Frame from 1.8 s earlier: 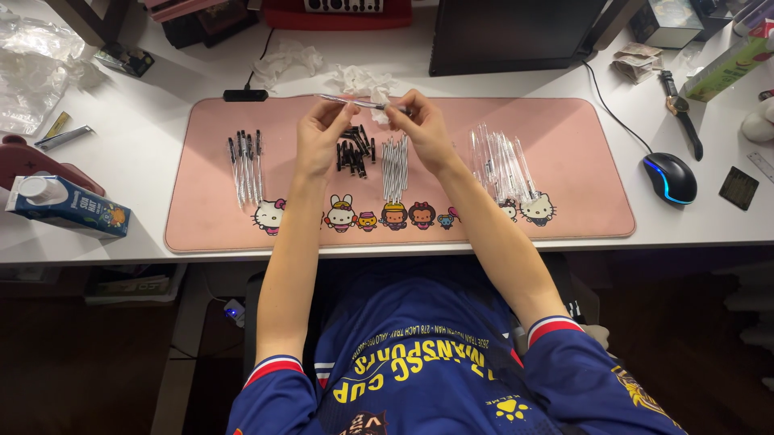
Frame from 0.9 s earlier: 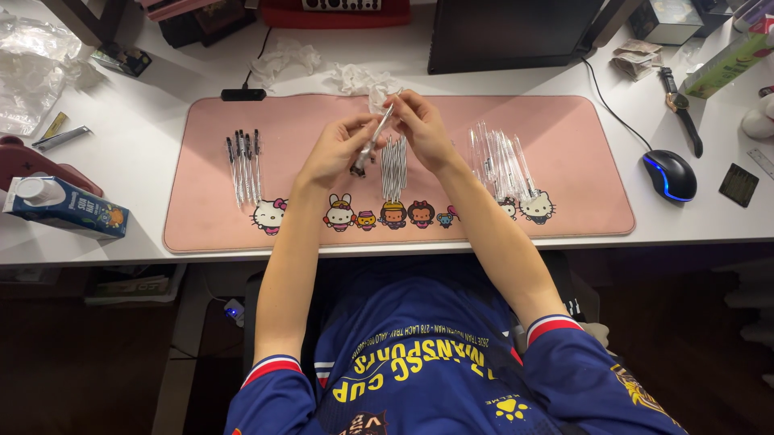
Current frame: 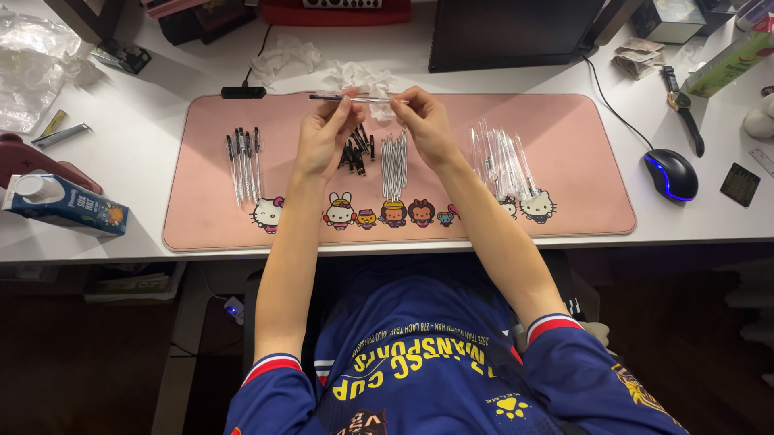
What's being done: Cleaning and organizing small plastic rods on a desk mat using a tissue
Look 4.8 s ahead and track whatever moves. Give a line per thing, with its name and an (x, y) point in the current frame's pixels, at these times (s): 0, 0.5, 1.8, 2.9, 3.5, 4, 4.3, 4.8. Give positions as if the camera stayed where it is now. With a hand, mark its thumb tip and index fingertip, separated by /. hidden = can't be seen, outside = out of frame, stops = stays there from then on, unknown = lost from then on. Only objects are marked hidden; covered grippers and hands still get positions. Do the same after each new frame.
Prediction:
clear pen with black cap: (353, 99) (340, 98) (348, 98) (191, 133) (226, 163) stops
clear plastic pen barrel: hidden hidden hidden hidden hidden hidden (531, 160) (539, 117)
left hand: (347, 100)/(352, 89) (336, 94)/(348, 87) (345, 97)/(352, 91) (203, 133)/(200, 129) (220, 178)/(228, 172) (254, 150)/(264, 146) (310, 115)/(321, 112) (352, 75)/(360, 72)
right hand: (392, 101)/(392, 102) (382, 113)/(377, 105) (394, 101)/(391, 103) (385, 114)/(380, 110) (398, 160)/(398, 145) (521, 159)/(535, 165) (521, 159)/(537, 159) (538, 105)/(546, 111)

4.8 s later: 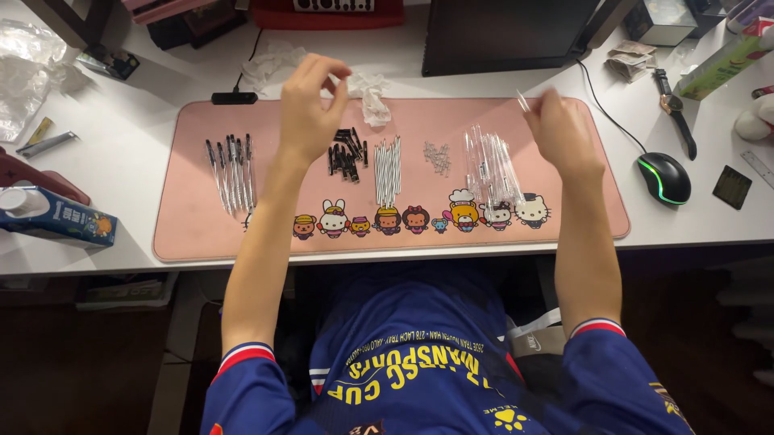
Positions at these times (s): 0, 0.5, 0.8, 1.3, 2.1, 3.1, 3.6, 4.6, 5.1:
clear plastic pen barrel: (532, 121) (398, 80) (337, 71) (348, 71) (392, 94) (393, 93) (398, 104) stops
small crumpled white tissue: (375, 109) (375, 109) (375, 103) (388, 85) (384, 106) (386, 104) (415, 88) (403, 100) (408, 97)
left hand: (342, 81)/(351, 78) (389, 101)/(389, 103) (334, 94)/(340, 93) (346, 96)/(355, 97) (372, 108)/(379, 118) (378, 114)/(385, 118) (389, 125)/(381, 118) (382, 122)/(372, 113) (381, 121)/(370, 112)
right hand: (531, 109)/(539, 115) (398, 68)/(397, 69) (367, 117)/(366, 88) (383, 93)/(387, 78) (382, 101)/(378, 100) (386, 101)/(385, 103) (417, 79)/(414, 87) (401, 92)/(402, 98) (411, 86)/(412, 97)

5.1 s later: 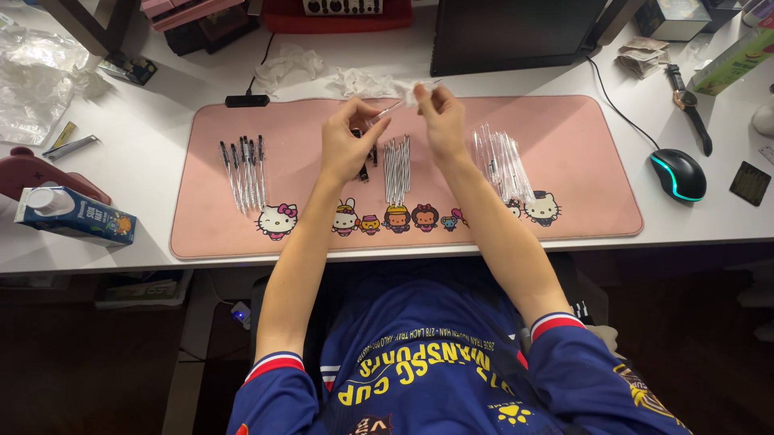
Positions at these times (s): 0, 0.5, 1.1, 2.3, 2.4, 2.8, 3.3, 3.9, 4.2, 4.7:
clear plastic pen barrel: (404, 103) (383, 118) (350, 94) (403, 115) (402, 115) (400, 110) (396, 109) (398, 112) (396, 113) (370, 111)
small crumpled white tissue: (416, 97) (397, 108) (409, 91) (414, 96) (403, 103) (413, 95) (399, 104) (414, 94) stops
left hand: (389, 120)/(378, 112) (397, 120)/(392, 107) (360, 100)/(376, 96) (398, 126)/(398, 120) (400, 125)/(398, 119) (396, 123)/(389, 116) (397, 123)/(386, 116) (393, 121)/(393, 117) (390, 118)/(387, 114) (375, 107)/(375, 105)
right hand: (418, 86)/(420, 97) (401, 97)/(398, 105) (418, 84)/(412, 90) (416, 83)/(406, 92) (405, 91)/(398, 100) (413, 86)/(405, 95) (403, 100)/(398, 105) (425, 82)/(413, 92) (423, 81)/(410, 89) (420, 89)/(399, 89)

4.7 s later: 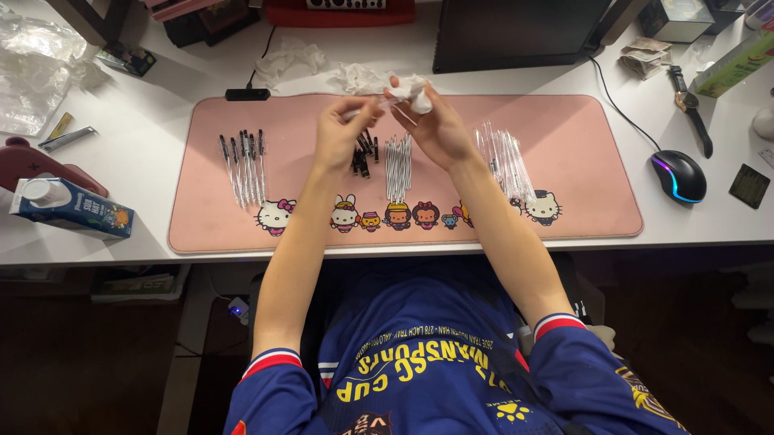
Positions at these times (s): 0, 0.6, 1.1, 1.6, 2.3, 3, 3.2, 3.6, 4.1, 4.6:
clear plastic pen barrel: (373, 106) (359, 94) (374, 103) (420, 76) (417, 81) (420, 87) (417, 88) (414, 97) (412, 97) (407, 103)
small crumpled white tissue: (412, 93) (399, 99) (382, 128) (408, 101) (401, 102) (405, 97) (405, 99) (426, 88) (418, 95) (425, 90)
left hand: (377, 103)/(378, 101) (362, 88)/(368, 81) (388, 105)/(385, 100) (407, 123)/(406, 120) (400, 116)/(399, 119) (402, 122)/(396, 115) stops
right hand: (424, 85)/(403, 85) (412, 91)/(401, 91) (382, 124)/(375, 123) (412, 88)/(406, 97) (408, 91)/(400, 103) (405, 88)/(399, 97) (406, 91)/(403, 100) (424, 79)/(418, 91) (414, 82)/(410, 98) (428, 83)/(418, 91)

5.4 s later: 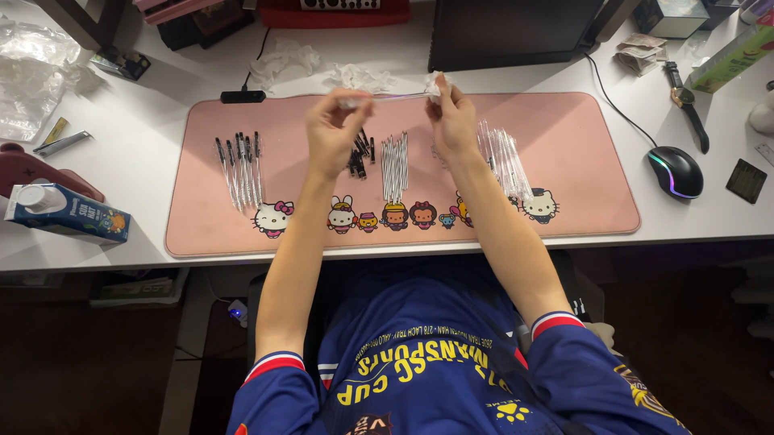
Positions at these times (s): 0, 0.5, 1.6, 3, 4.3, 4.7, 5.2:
clear plastic pen barrel: (387, 98) (319, 87) (334, 106) (358, 111) (363, 114) (366, 128) (378, 149)
tiny pen tip piece: hidden hidden hidden (386, 132) (397, 115) (424, 98) (423, 99)
left hand: (371, 106)/(370, 99) (298, 81)/(310, 78) (323, 85)/(340, 69) (385, 113)/(384, 106) (396, 120)/(391, 118) (369, 105)/(388, 99) (396, 126)/(407, 118)
right hand: (441, 77)/(432, 88) (428, 87)/(433, 105) (462, 161)/(470, 164) (390, 140)/(387, 141) (398, 113)/(401, 106) (427, 94)/(430, 88) (426, 94)/(431, 89)

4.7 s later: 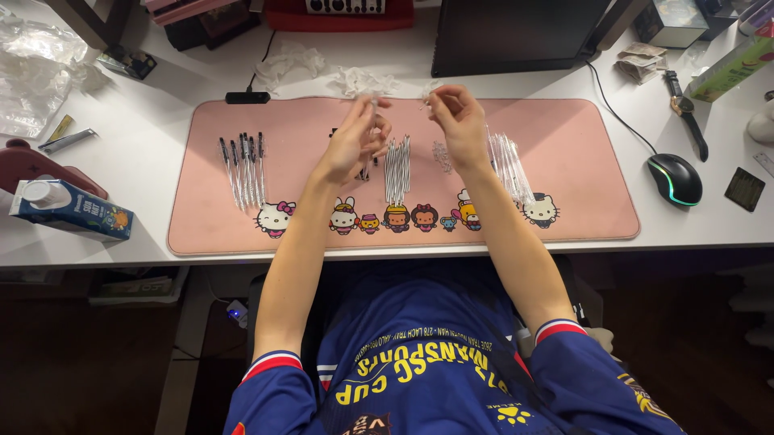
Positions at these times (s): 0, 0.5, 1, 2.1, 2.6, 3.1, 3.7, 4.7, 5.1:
clear plastic pen barrel: (369, 130) (381, 151) (388, 146) (386, 148) (368, 141) (320, 127) hidden hidden hidden
tiny pen tip piece: (427, 101) (426, 103) (419, 106) (402, 111) hidden hidden hidden hidden hidden
left hand: (372, 107)/(391, 102) (399, 129)/(410, 121) (396, 125)/(412, 137) (395, 122)/(406, 132) (375, 112)/(384, 109) (326, 116)/(320, 116) (321, 132)/(308, 131) (322, 114)/(309, 118) (322, 102)/(311, 113)
right hand: (430, 98)/(433, 92) (429, 98)/(434, 93) (424, 100)/(429, 96) (409, 113)/(404, 106) (406, 116)/(399, 101) (423, 105)/(415, 96) (405, 138)/(420, 145) (405, 146)/(414, 145) (407, 140)/(415, 142)

